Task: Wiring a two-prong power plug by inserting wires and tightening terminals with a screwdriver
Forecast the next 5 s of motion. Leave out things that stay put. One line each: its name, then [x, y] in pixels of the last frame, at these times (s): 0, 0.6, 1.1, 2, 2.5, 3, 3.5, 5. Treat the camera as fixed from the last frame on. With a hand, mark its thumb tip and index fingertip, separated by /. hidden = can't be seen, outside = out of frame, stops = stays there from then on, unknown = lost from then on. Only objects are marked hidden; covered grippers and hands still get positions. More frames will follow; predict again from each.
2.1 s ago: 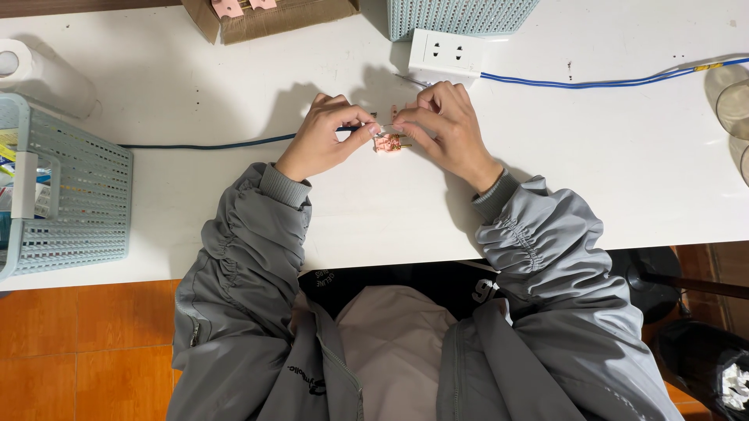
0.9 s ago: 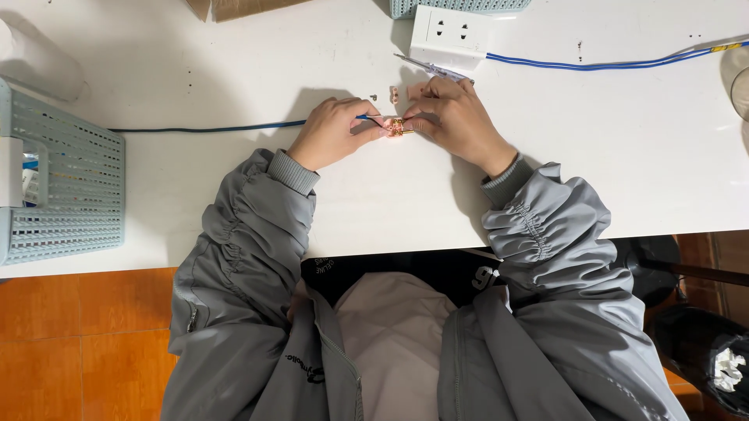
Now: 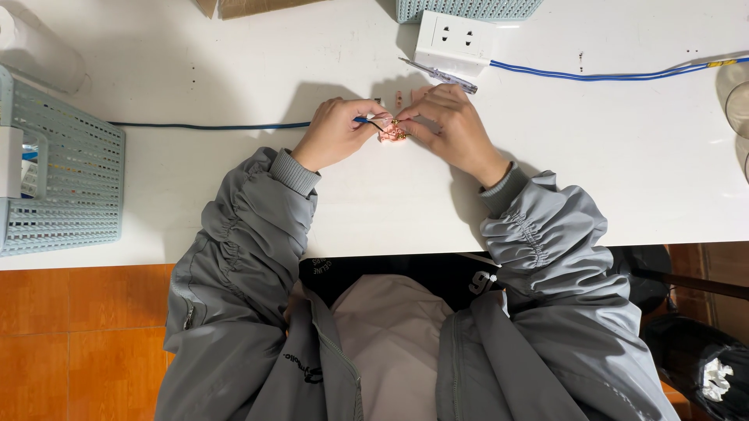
left hand: [388, 124]/[391, 121] [373, 107]/[367, 114] [379, 114]/[372, 118] [388, 126]/[377, 126] [382, 138]/[388, 122] [383, 134]/[397, 124] [382, 138]/[384, 120] [381, 138]/[383, 120]
right hand: [398, 126]/[399, 118] [408, 113]/[408, 107] [406, 115]/[404, 110] [400, 128]/[400, 118] [403, 128]/[399, 124] [409, 126]/[406, 126] [398, 126]/[401, 119] [396, 126]/[403, 119]

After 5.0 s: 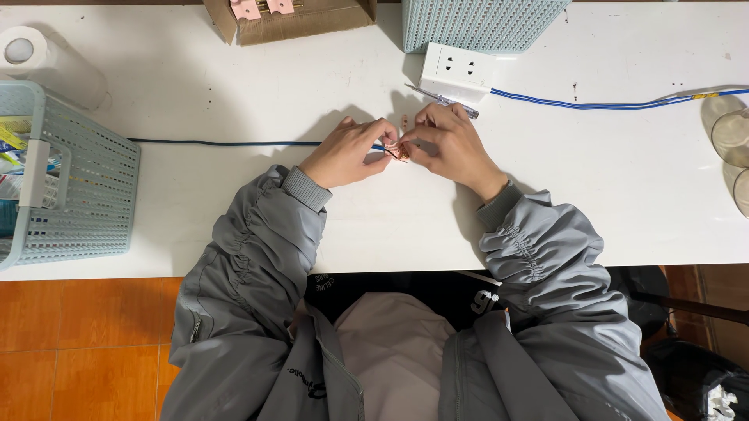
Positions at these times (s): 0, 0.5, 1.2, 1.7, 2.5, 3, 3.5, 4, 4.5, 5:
right hand: [402, 147]/[408, 141] [401, 146]/[409, 140] [400, 146]/[411, 139] [403, 148]/[410, 141] [402, 147]/[411, 142] [401, 158]/[400, 146] [413, 358]/[457, 354] [420, 324]/[461, 328] [415, 163]/[416, 152] [409, 162]/[413, 157]

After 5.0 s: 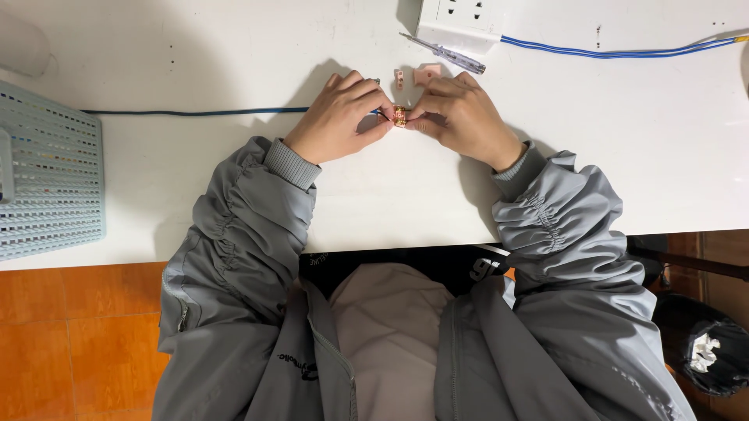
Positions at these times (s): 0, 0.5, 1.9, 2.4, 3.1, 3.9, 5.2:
left hand: [390, 122]/[385, 119] [400, 126]/[391, 118] [391, 124]/[386, 118] [391, 118]/[382, 115] [390, 115]/[382, 115] [393, 127]/[393, 105] [383, 128]/[392, 114]

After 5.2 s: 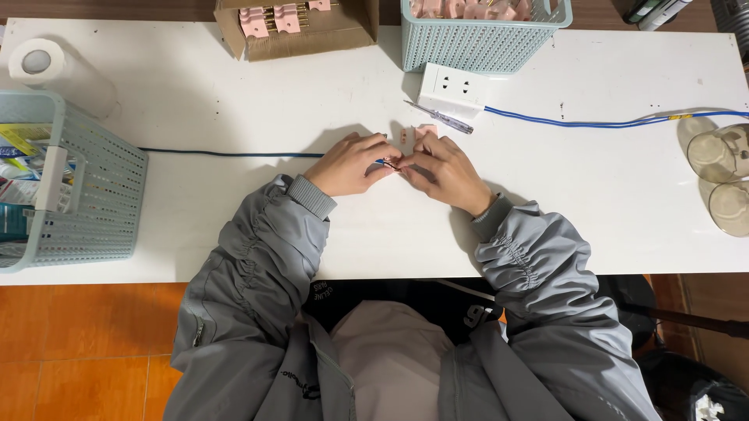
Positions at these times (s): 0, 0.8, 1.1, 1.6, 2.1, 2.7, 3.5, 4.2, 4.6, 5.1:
clear-handled tester screwdriver: [441, 117] [441, 117] [441, 117] [441, 117] [441, 117] [442, 114] [436, 126] [424, 132] [416, 138] [414, 138]
small pink cord clamp: [404, 136] [404, 136] [404, 136] [404, 136] [404, 136] [405, 128] [391, 157] [389, 154] hidden hidden
left hand: [390, 170]/[398, 159] [390, 170]/[399, 145] [390, 170]/[401, 141] [392, 170]/[400, 134] [393, 169]/[402, 136] [406, 142]/[405, 127] [403, 171]/[399, 158] [404, 171]/[395, 158] [403, 173]/[379, 164] [401, 171]/[382, 164]
right hand: [401, 170]/[402, 164] [400, 170]/[403, 163] [403, 169]/[404, 163] [401, 170]/[403, 158] [403, 169]/[406, 161] [453, 127]/[456, 113] [436, 128]/[448, 100] [430, 134]/[431, 112] [417, 140]/[413, 120] [411, 140]/[410, 116]

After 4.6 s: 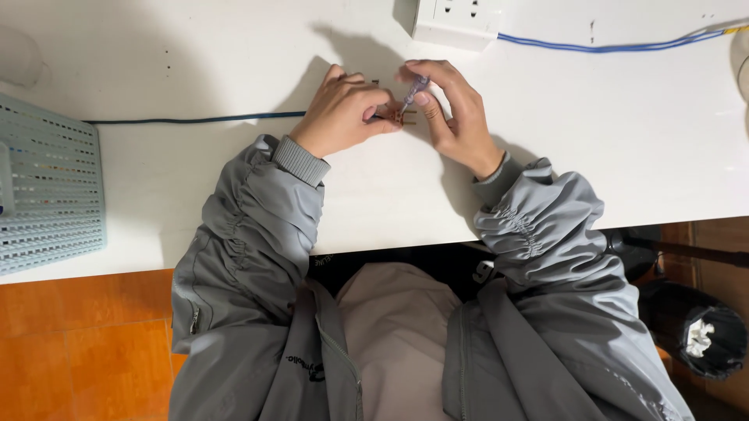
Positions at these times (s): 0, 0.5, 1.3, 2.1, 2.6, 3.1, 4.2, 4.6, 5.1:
pink plug cover: hidden hidden hidden hidden hidden [423, 81] [393, 118] stops
clear-handled tester screwdriver: [413, 94] [409, 96] [416, 105] [417, 98] [422, 96] [467, 84] [435, 102] stops
small metal screw: [376, 82] [376, 82] [376, 82] [376, 82] [376, 82] [376, 82] [378, 96] [379, 98] [377, 91]
left hand: [399, 132]/[371, 123] [397, 130]/[374, 123] [397, 132]/[383, 120] [399, 133]/[390, 114] [406, 134]/[387, 120] [365, 85]/[363, 81] [377, 95]/[370, 94] stops
right hand: [414, 97]/[409, 69] [407, 97]/[405, 66] [414, 103]/[407, 77] [414, 101]/[409, 70] [423, 93]/[419, 65] [429, 94]/[437, 63] [396, 134]/[402, 107] [397, 135]/[400, 108] [400, 140]/[403, 107]

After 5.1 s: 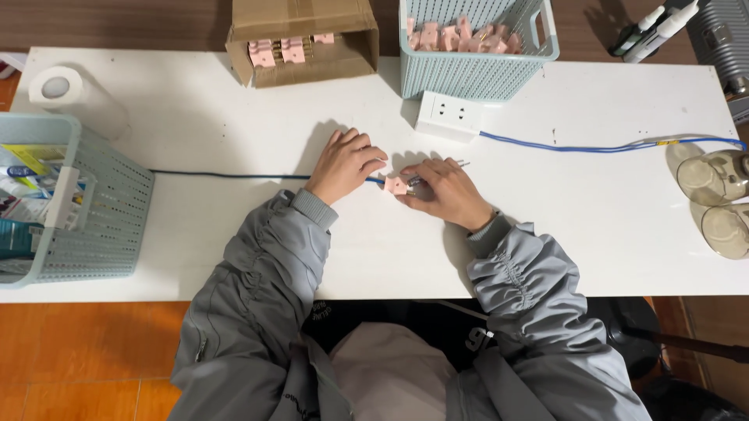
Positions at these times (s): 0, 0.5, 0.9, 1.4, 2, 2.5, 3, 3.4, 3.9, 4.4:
pink two-prong plug body: [397, 188] [397, 188] [397, 188] [397, 187] [402, 187] [400, 181] [417, 174] [401, 177] [388, 152] [368, 116]
pink plug cover: [397, 185] [397, 185] [397, 186] [397, 185] [401, 185] [399, 179] [411, 175] [395, 178] [384, 152] [367, 118]
clear-handled tester screwdriver: [431, 174] [431, 174] [432, 178] [432, 175] [432, 175] [435, 173] [445, 177] [425, 176] [431, 169] [415, 156]
dark blue power cord: [267, 177] [267, 177] [267, 177] [267, 177] [271, 177] [268, 177] [268, 175] [248, 191] [249, 189] [254, 186]
left hand: [383, 166]/[381, 163] [383, 164]/[380, 162] [380, 157]/[379, 155] [383, 161]/[379, 161] [405, 183]/[401, 180] [401, 181]/[405, 168] [412, 183]/[418, 167] [393, 186]/[400, 168] [382, 156]/[395, 150] [365, 129]/[364, 119]
right hand: [402, 201]/[405, 176] [401, 200]/[406, 177] [400, 200]/[406, 178] [398, 201]/[406, 176] [401, 197]/[409, 178] [400, 194]/[408, 172] [420, 190]/[425, 167] [402, 192]/[407, 169] [406, 178]/[420, 150] [388, 163]/[392, 153]

